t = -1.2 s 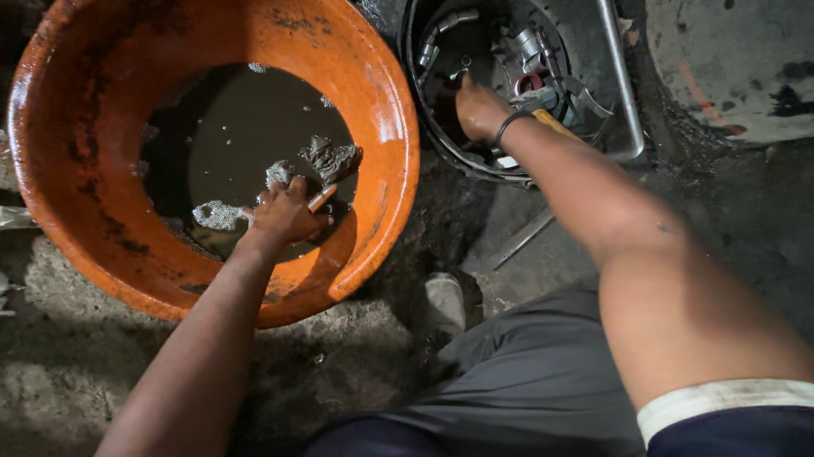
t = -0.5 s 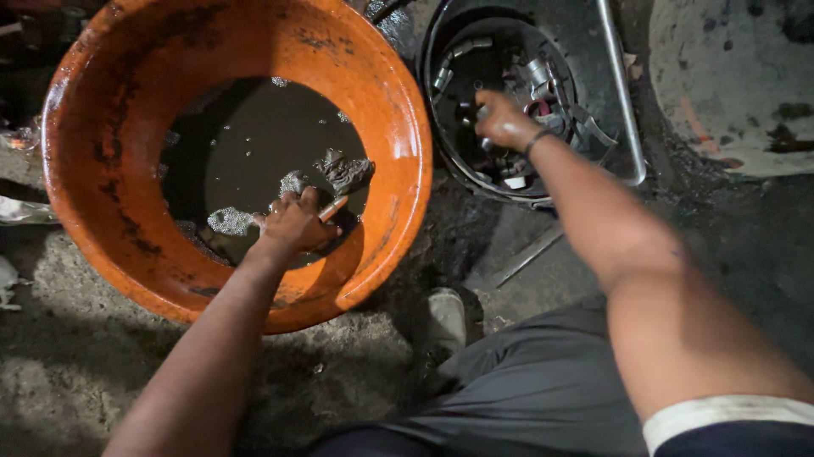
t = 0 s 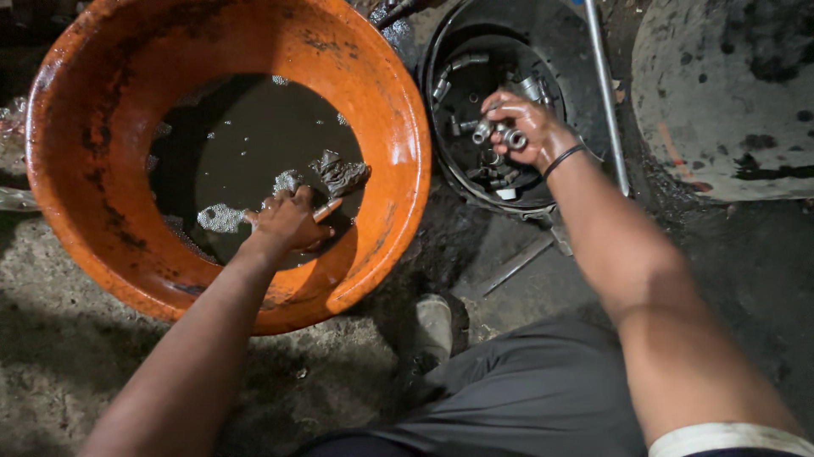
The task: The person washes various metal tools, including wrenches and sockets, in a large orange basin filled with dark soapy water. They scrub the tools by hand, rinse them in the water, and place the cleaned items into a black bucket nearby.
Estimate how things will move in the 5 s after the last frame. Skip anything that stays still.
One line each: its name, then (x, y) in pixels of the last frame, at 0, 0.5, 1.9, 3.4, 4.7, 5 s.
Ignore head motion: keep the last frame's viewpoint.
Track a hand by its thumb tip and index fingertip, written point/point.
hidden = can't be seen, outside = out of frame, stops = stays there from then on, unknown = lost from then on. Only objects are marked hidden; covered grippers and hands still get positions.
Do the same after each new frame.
bunch of short steel sockets: (499, 135) (484, 160) (346, 212) stops
shiny chrome socket: hidden hidden hidden hidden (490, 94) (364, 177)
left hand: (332, 235)/(307, 195) (334, 234)/(309, 195) (328, 255)/(306, 195) (318, 245)/(319, 195) (324, 238)/(309, 195) (325, 242)/(312, 199)
right hand: (490, 113)/(487, 110) (459, 135)/(454, 135) (451, 96)/(451, 87) (417, 69)/(422, 76) (492, 93)/(487, 82) (372, 179)/(367, 172)

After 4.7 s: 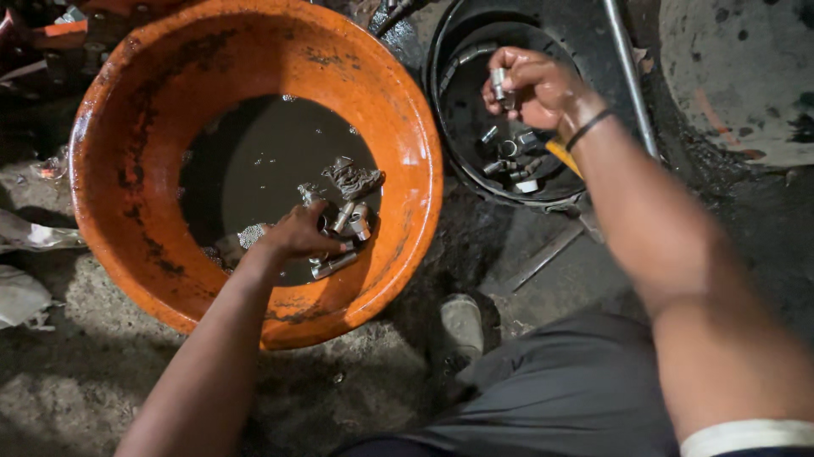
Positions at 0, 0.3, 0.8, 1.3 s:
shiny chrome socket: (501, 86) (377, 187) (362, 205) (362, 205)
right hand: (499, 89)/(493, 77) (381, 192)/(376, 185) (471, 49)/(478, 49) (480, 72)/(488, 51)

